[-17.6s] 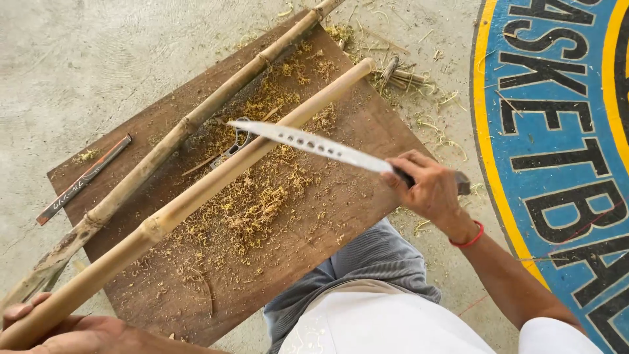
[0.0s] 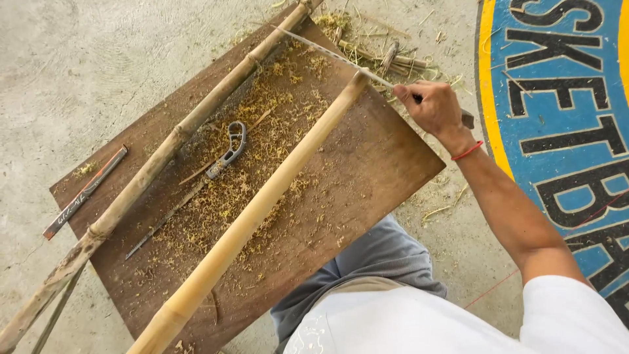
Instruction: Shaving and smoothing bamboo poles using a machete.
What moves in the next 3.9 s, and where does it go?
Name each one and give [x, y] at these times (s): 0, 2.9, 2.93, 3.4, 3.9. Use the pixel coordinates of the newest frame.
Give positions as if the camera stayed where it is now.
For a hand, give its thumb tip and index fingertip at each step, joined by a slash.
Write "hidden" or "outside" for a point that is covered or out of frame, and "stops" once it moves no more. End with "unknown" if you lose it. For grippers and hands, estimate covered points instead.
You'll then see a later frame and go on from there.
machete with perforated blade: [371, 76] [414, 72] [418, 72] [358, 129] [404, 90]
right hand: [391, 99]/[400, 103] [425, 98]/[427, 113] [428, 94]/[430, 110] [398, 148]/[400, 165] [428, 114]/[428, 129]

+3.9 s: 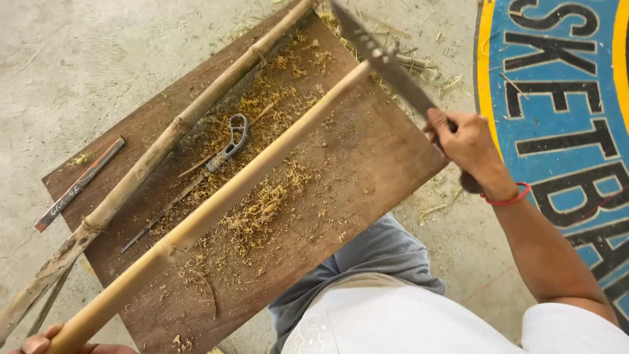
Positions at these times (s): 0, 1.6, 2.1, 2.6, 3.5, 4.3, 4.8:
machete with perforated blade: [406, 87] [435, 65] [401, 103] [389, 109] [358, 137] [368, 145] [374, 141]
smooth pale bamboo pole: [204, 216] [196, 203] [197, 204] [198, 202] [198, 199] [198, 209] [201, 205]
left hand: [51, 332]/[100, 316] outside/[37, 340] [40, 350]/[46, 345] unknown
right hand: [429, 111]/[429, 127] [448, 91]/[445, 115] [428, 120]/[426, 146] [422, 121]/[421, 143] [410, 154]/[408, 172] [412, 159]/[414, 183] [427, 154]/[424, 174]

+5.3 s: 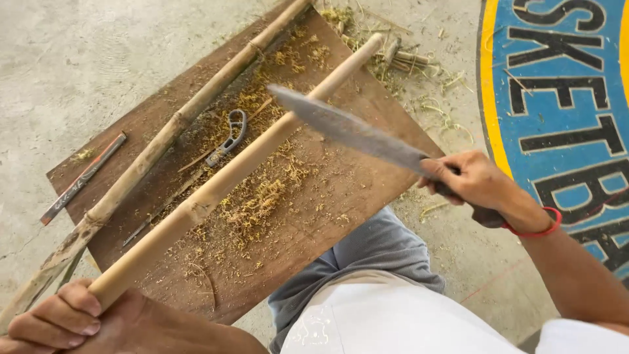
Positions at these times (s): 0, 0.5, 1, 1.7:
machete with perforated blade: [385, 148] [399, 98] [437, 84] [418, 96]
smooth pale bamboo pole: [206, 198] [203, 187] [199, 187] [201, 197]
left hand: outside/[50, 343] outside/[43, 316] [10, 334]/[66, 311] [8, 340]/[66, 323]
right hand: [431, 157]/[432, 178] [430, 127]/[427, 146] [449, 110]/[450, 131] [439, 122]/[440, 142]

